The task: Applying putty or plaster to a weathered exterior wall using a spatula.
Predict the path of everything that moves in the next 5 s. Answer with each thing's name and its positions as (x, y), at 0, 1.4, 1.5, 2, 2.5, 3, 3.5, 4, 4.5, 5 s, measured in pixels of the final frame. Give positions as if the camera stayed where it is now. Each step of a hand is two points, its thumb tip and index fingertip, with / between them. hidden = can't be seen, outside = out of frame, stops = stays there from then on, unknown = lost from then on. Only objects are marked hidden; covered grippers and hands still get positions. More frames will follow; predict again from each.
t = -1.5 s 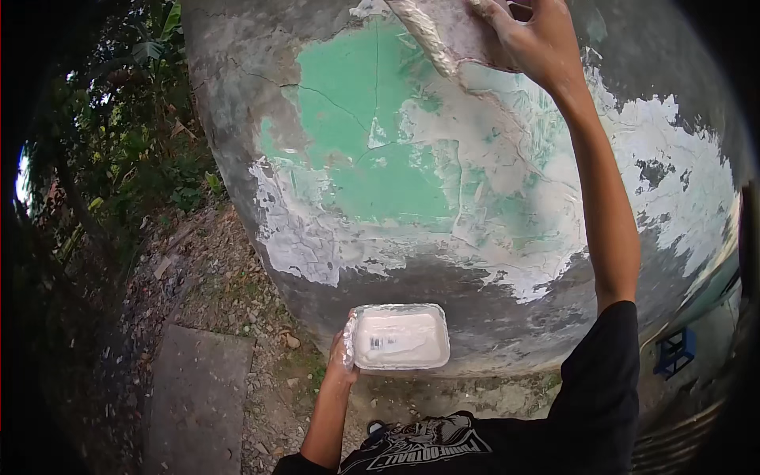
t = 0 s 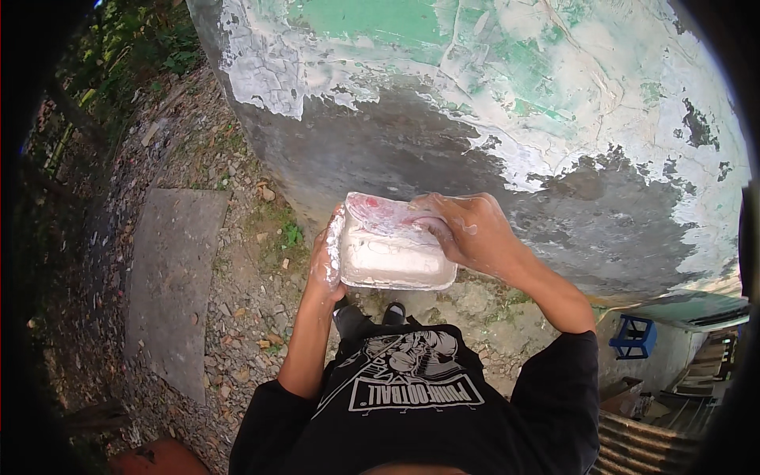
rectangular plastic tub of white putty: (398, 246) (423, 222) (424, 222) (422, 217) (407, 194) (401, 53) outside outside outside outside
wide pink putty spatula: (398, 220) (432, 199) (424, 199) (428, 184) (455, 211) outside hidden hidden hidden hidden
left hand: (340, 216)/(359, 213) (354, 180)/(386, 184) (363, 183)/(392, 189) (358, 183)/(385, 184) (345, 165)/(375, 163) (306, 8)/(347, 20) unknown
right hand: (426, 227)/(420, 202) (467, 204)/(462, 183) (461, 207)/(455, 187) (475, 208)/(463, 189) (494, 213)/(495, 209) unknown

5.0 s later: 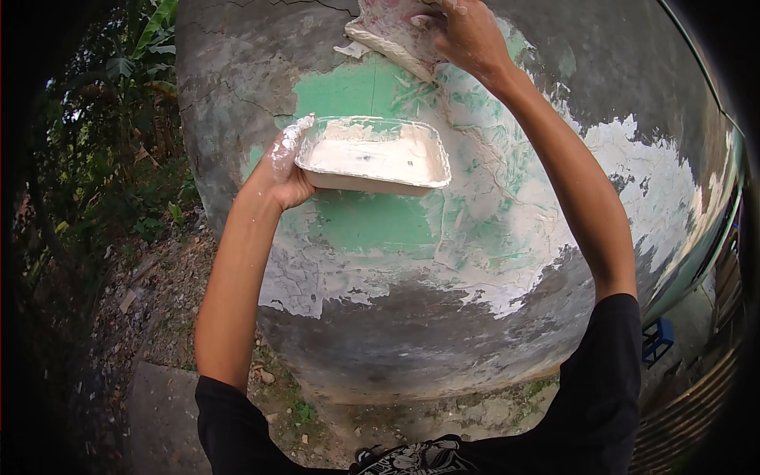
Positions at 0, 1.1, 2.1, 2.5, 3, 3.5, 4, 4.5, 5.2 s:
rectangular plastic tub of white putty: (374, 156) (384, 183) (365, 202) (375, 203) (394, 206) (382, 208) (393, 206) (399, 213) (406, 207)
wide pink putty spatula: (399, 33) (452, 45) (383, 43) (462, 22) (453, 65) (443, 47) (472, 55) (453, 69) (355, 34)
left hand: (312, 117)/(338, 130) (326, 136)/(351, 150) (306, 157)/(331, 169) (315, 154)/(340, 167) (337, 155)/(360, 171) (326, 161)/(347, 173) (338, 157)/(359, 172) (348, 164)/(368, 179) (353, 157)/(374, 173)
right hand: (427, 17)/(425, 3) (475, 32)/(483, 12) (419, 34)/(422, 15) outside (476, 65)/(487, 52) (469, 34)/(480, 20) (498, 52)/(508, 32) (480, 68)/(478, 54) (377, 22)/(389, 7)

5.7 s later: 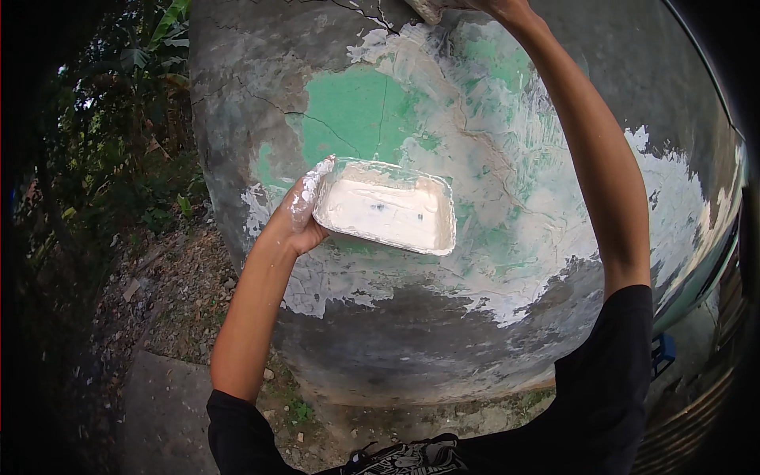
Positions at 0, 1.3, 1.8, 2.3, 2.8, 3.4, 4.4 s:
rectangular plastic tub of white putty: (386, 205) (386, 343) (396, 362) (392, 367) (375, 370) (359, 335) (356, 332)
wide pink putty spatula: (432, 7) (376, 321) (385, 344) (384, 320) (359, 339) (356, 283) (360, 196)
left hand: (331, 158)/(355, 173) (319, 323)/(341, 308) (335, 347)/(353, 337) (332, 351)/(353, 344) (316, 349)/(337, 346) (301, 306)/(327, 306) (301, 311)/(324, 310)
right hand: outside (409, 317)/(399, 293) (417, 343)/(409, 324) (413, 326)/(405, 306) (390, 339)/(379, 324) (389, 279)/(376, 259) (394, 184)/(376, 172)

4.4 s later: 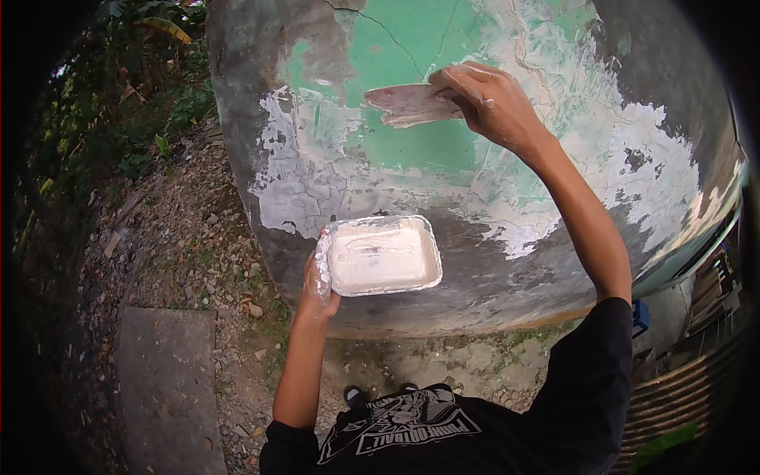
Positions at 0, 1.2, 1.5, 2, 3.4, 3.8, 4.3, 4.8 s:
rectangular plastic tub of white putty: (384, 255) (390, 271) hidden hidden (427, 273) (398, 280) (404, 301) (403, 311)
wide pink putty spatula: (416, 103) (424, 48) (434, 87) (431, 91) (425, 41) (459, 257) (425, 301) (410, 311)
left hand: (323, 233)/(347, 232) (336, 246)/(359, 248) unknown
right hand: (453, 96)/(439, 81) (457, 51)/(455, 35) (455, 74)/(451, 60) (453, 71)/(444, 60) (456, 50)/(457, 35) (475, 257)/(482, 242) (440, 314)/(434, 299) (432, 310)/(422, 294)

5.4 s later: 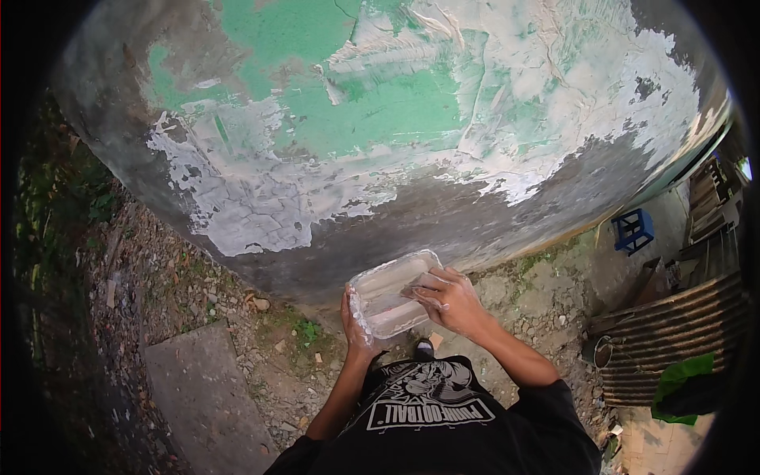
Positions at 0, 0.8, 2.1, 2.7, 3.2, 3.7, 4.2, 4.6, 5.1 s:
rectangular plastic tub of white putty: (398, 293) (379, 276) (362, 270) (342, 291) (339, 294) (345, 290) (344, 297) (355, 308) (351, 309)
wide pink putty spatula: (400, 306) (390, 198) (370, 65) (374, 45) (491, 20) (371, 70) (317, 106) (345, 2) (372, 35)
left hand: (348, 290)/(363, 280) (310, 256)/(339, 245) (292, 255)/(317, 242) (281, 274)/(307, 264) (278, 282)/(304, 272) (282, 281)/(306, 272) (283, 296)/(305, 283) (293, 310)/(316, 294) (292, 309)/(313, 295)
right hand: (422, 302)/(406, 291) (410, 204)/(400, 191) (386, 106)/(363, 68) (385, 105)/(372, 52) (486, 68)/(501, 26) (387, 117)/(398, 69) (341, 151)/(332, 95) (360, 50)/(329, 7) (400, 100)/(376, 46)

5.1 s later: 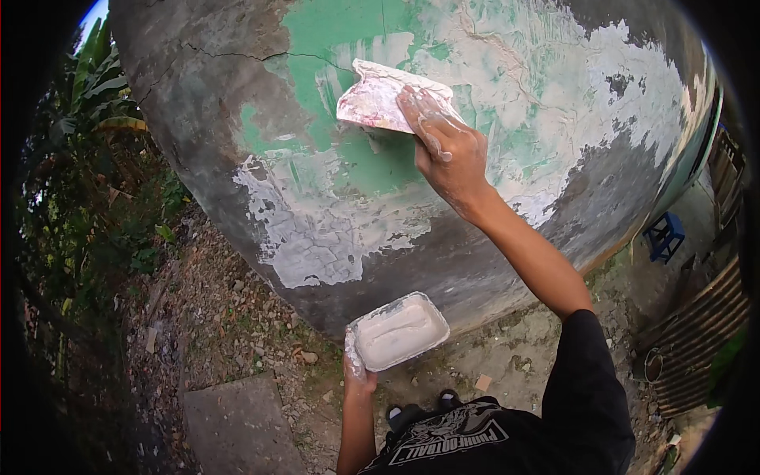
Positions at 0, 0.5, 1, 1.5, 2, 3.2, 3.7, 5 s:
rectangular plastic tub of white putty: (400, 331) (380, 334) (373, 333) (386, 322) (389, 328) (378, 352) (381, 353) (386, 339)
wide pink putty spatula: (395, 101) (346, 148) (341, 72) (369, 100) (395, 96) (440, 110) (458, 104) (371, 48)
left hand: (347, 332)/(365, 322) (328, 325)/(350, 318) (322, 323)/(344, 317) (336, 317)/(356, 310) (337, 318)/(359, 312) (330, 338)/(351, 333) (332, 334)/(355, 331) (339, 323)/(361, 320)
right hand: (421, 144)/(399, 108) (383, 186)/(360, 146) (375, 82)/(338, 73) (398, 118)/(358, 99) (414, 140)/(403, 104) (422, 139)/(431, 127) (434, 129)/(436, 123) (390, 93)/(383, 83)

